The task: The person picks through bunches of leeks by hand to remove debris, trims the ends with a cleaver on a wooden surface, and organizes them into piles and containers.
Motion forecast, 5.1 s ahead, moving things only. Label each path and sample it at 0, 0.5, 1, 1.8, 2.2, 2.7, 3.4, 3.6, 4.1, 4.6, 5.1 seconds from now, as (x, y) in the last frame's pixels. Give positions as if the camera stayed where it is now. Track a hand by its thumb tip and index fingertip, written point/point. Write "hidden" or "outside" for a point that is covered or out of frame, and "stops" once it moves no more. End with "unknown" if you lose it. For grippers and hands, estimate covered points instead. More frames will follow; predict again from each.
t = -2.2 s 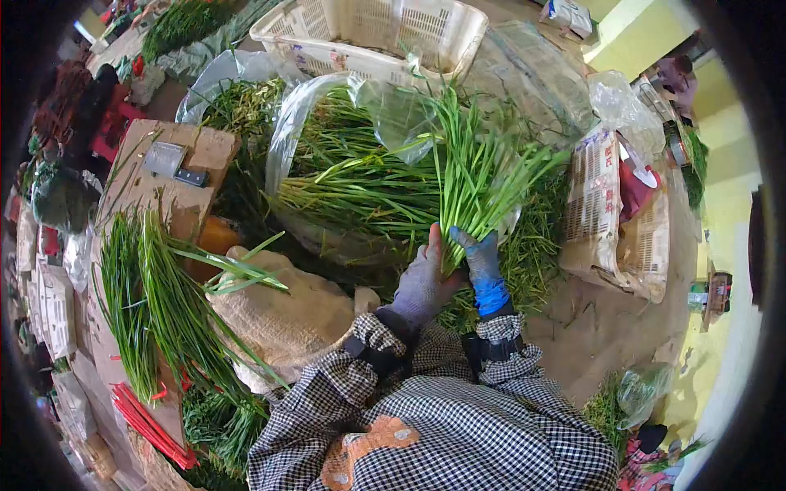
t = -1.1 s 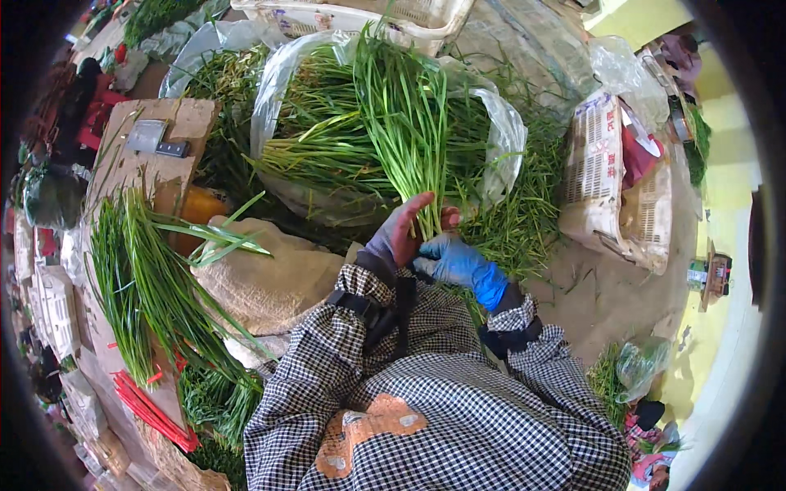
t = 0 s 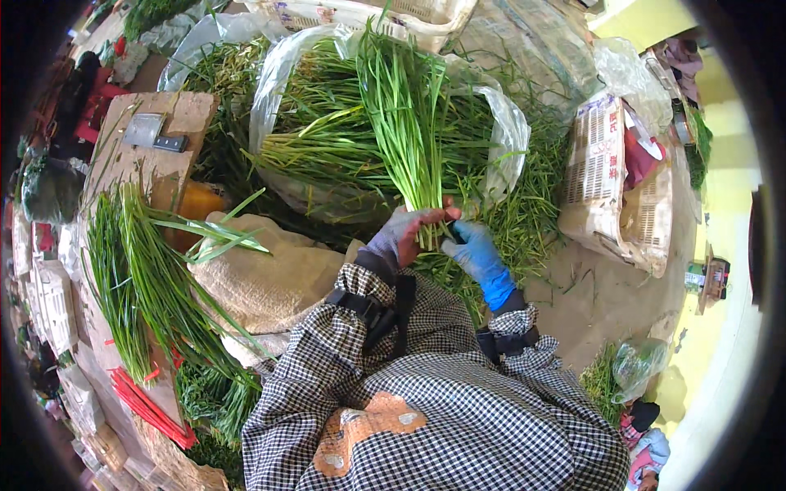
bunch of green leeks: (405, 133) (405, 126) (524, 133) (82, 175) (98, 271) (117, 286) stops
bunch of green leeks: (169, 282) (169, 282) (169, 282) (169, 282) (169, 282) (169, 282) (169, 282) (169, 282) (169, 282) (191, 253) (172, 264)
left hand: (424, 209)/(444, 203) (417, 196)/(436, 199) (471, 241)/(464, 226) (80, 311)/(92, 315) (120, 370)/(108, 361) (144, 371)/(123, 362) (132, 391)/(134, 377) (128, 386)/(130, 371) (146, 241)/(96, 245) (173, 218)/(135, 198) (156, 230)/(110, 220)
right hand: (441, 245)/(445, 238) (423, 264)/(422, 258) (432, 276)/(431, 274) (405, 235)/(416, 233) (387, 224)/(397, 220) (392, 218)/(394, 207) (370, 226)/(369, 217) (385, 222)/(382, 212) (373, 220)/(373, 217) (360, 188)/(360, 183) (170, 215)/(166, 178)

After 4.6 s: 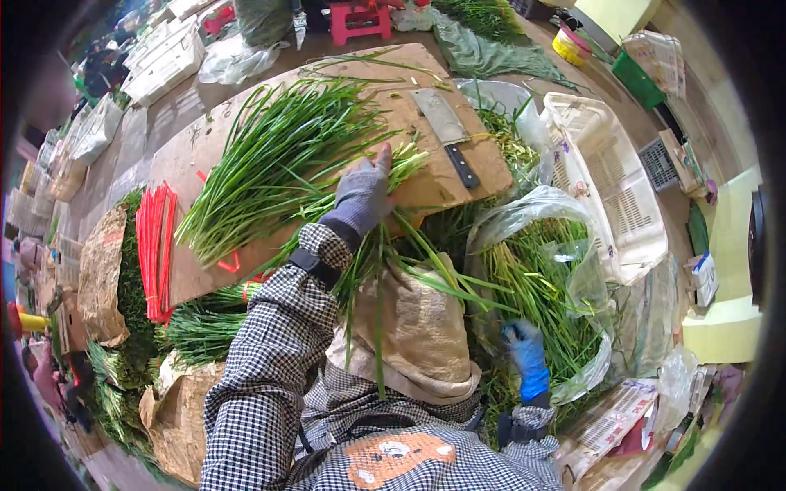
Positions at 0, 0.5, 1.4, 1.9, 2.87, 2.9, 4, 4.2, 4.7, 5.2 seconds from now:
bunch of green leeks: (359, 227) (350, 221) (340, 234) (314, 244) (301, 248) (301, 249) (300, 257) (300, 257) (301, 257) (292, 254)
single leek stalk: hidden hidden hidden hidden hidden hidden (193, 227) (206, 224) (185, 288) (146, 335)
left hand: (391, 198)/(385, 145) (385, 196)/(367, 135) (237, 214)/(205, 183) (244, 242)/(219, 215) (204, 235)/(195, 211) (201, 231)/(192, 207) (216, 234)/(200, 204) (199, 258)/(184, 230) (161, 337)/(151, 315) (126, 382)/(125, 350)
right hand: (507, 329)/(508, 325) (416, 209)/(430, 177) (384, 166)/(389, 140) (321, 166)/(322, 146) (252, 199)/(253, 193) (253, 199)/(255, 193) (252, 203)/(255, 195) (252, 201)/(255, 195) (255, 201)/(257, 193) (254, 187)/(250, 165)

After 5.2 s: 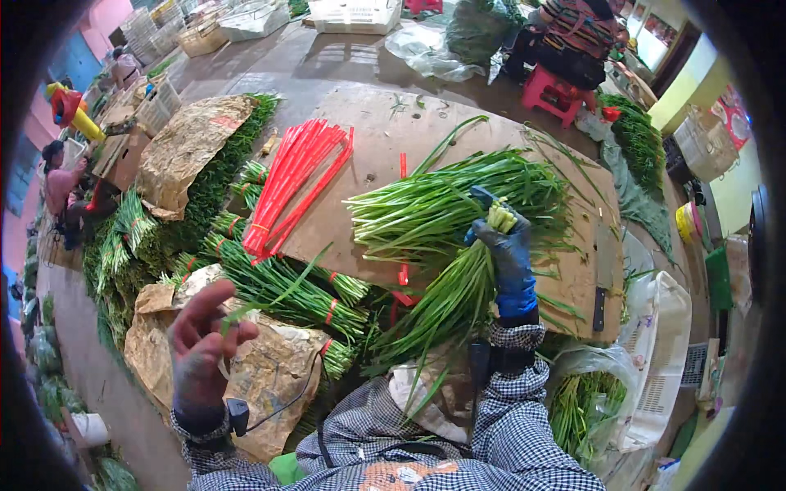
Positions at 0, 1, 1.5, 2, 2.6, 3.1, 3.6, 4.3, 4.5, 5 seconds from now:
bunch of green leeks: (452, 295) (537, 373) (574, 371) (560, 385) (583, 388) (643, 444) (635, 471) (514, 418) (506, 430) (480, 406)
left hand: (222, 338)/(223, 283) (451, 273)/(461, 227) (412, 243)/(426, 220) (364, 257)/(369, 240) (335, 253)/(337, 229) outside/(608, 464) (662, 379)/(668, 399) (489, 392)/(515, 388) (475, 411)/(478, 400) (439, 371)/(452, 355)
right hand: (475, 224)/(477, 197) (629, 342)/(633, 305) (686, 380)/(701, 356) (667, 388)/(680, 368) (687, 392)/(697, 374) unknown

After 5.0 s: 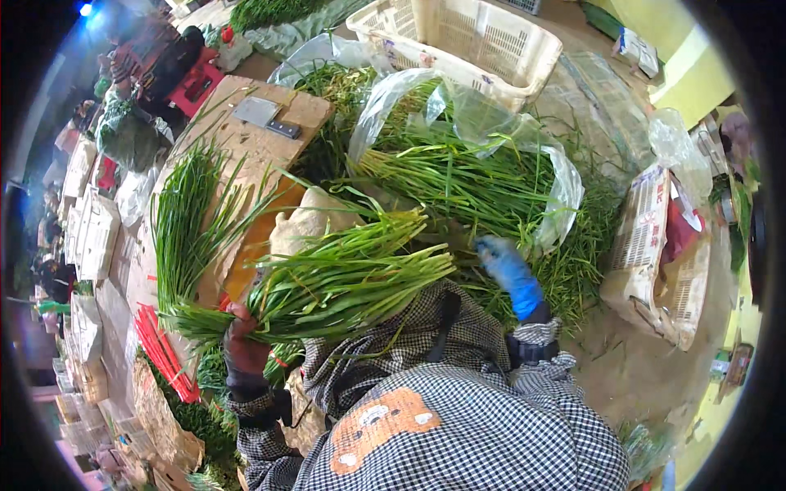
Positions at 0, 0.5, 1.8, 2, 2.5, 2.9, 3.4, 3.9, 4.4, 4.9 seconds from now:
bunch of green leeks: (325, 285) (324, 293) (337, 300) (338, 304) (349, 266) (340, 295) (369, 285) (345, 281) (334, 252) (340, 252)
left hand: (248, 322)/(238, 308) (260, 324)/(256, 304) (272, 302)/(280, 297) (274, 320)/(282, 305) (262, 273)/(260, 266) (277, 307)/(280, 299) (288, 337)/(283, 326) (248, 311)/(250, 300) (262, 294)/(269, 281) (264, 295)/(267, 280)
right hand: (475, 248)/(476, 242) (350, 213)/(352, 184) (397, 242)/(401, 201) (401, 244)/(404, 221) (513, 210)/(512, 204) (395, 252)/(396, 229) (476, 200)/(467, 196) (553, 267)/(567, 245) (440, 253)/(436, 252) (442, 213)/(440, 192)

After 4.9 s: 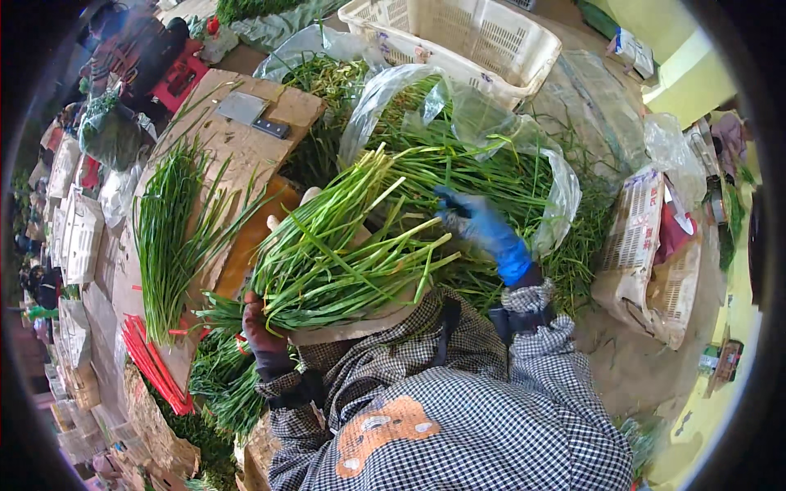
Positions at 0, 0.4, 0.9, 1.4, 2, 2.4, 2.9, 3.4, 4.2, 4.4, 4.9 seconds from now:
bunch of green leeks: (332, 258) (334, 264) (338, 261) (334, 261) (337, 263) (330, 260) (328, 258) (333, 260) (326, 276) (336, 282) (334, 281)
left hand: (254, 306)/(257, 289) (252, 307)/(252, 293) (255, 300)/(261, 283) (254, 303)/(257, 285) (255, 302)/(256, 286) (255, 305)/(254, 288) (259, 306)/(257, 294) (259, 306)/(258, 290) (251, 318)/(255, 301) (260, 322)/(264, 315) (260, 328)/(261, 318)
right hand: (440, 220)/(438, 197) (403, 224)/(395, 206) (550, 262)/(556, 252) (422, 264)/(418, 257) (552, 253)/(553, 244) (421, 273)/(432, 260) (424, 237)/(421, 228) (518, 235)/(521, 236) (449, 275)/(445, 272) (470, 224)/(467, 213) (383, 208)/(379, 184)

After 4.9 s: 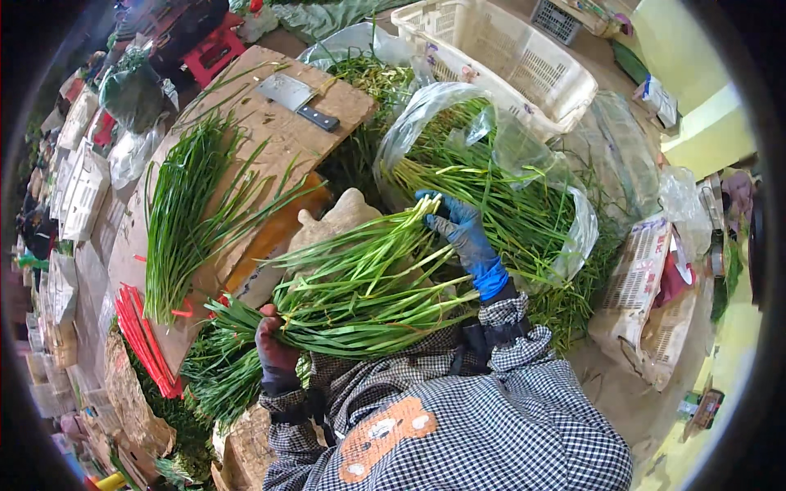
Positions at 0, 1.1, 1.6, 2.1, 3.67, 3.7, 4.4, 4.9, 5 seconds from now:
bunch of green leeks: (356, 282) (360, 282) (363, 280) (364, 282) (363, 264) (363, 264) (368, 271) (359, 275) (357, 278)
left hand: (272, 320)/(274, 309) (261, 313)/(255, 288) (268, 302)/(268, 278) (269, 300)/(271, 277) (272, 290)/(273, 266) (273, 291)/(274, 267) (274, 291)/(276, 269) (267, 304)/(272, 279) (266, 312)/(271, 283)
right hand: (424, 219)/(423, 194) (498, 248)/(498, 249) (547, 284)/(552, 265) (544, 236)/(541, 234) (458, 226)/(458, 196) (461, 224)/(460, 196) (469, 224)/(468, 207) (478, 251)/(481, 218) (463, 271)/(460, 254)

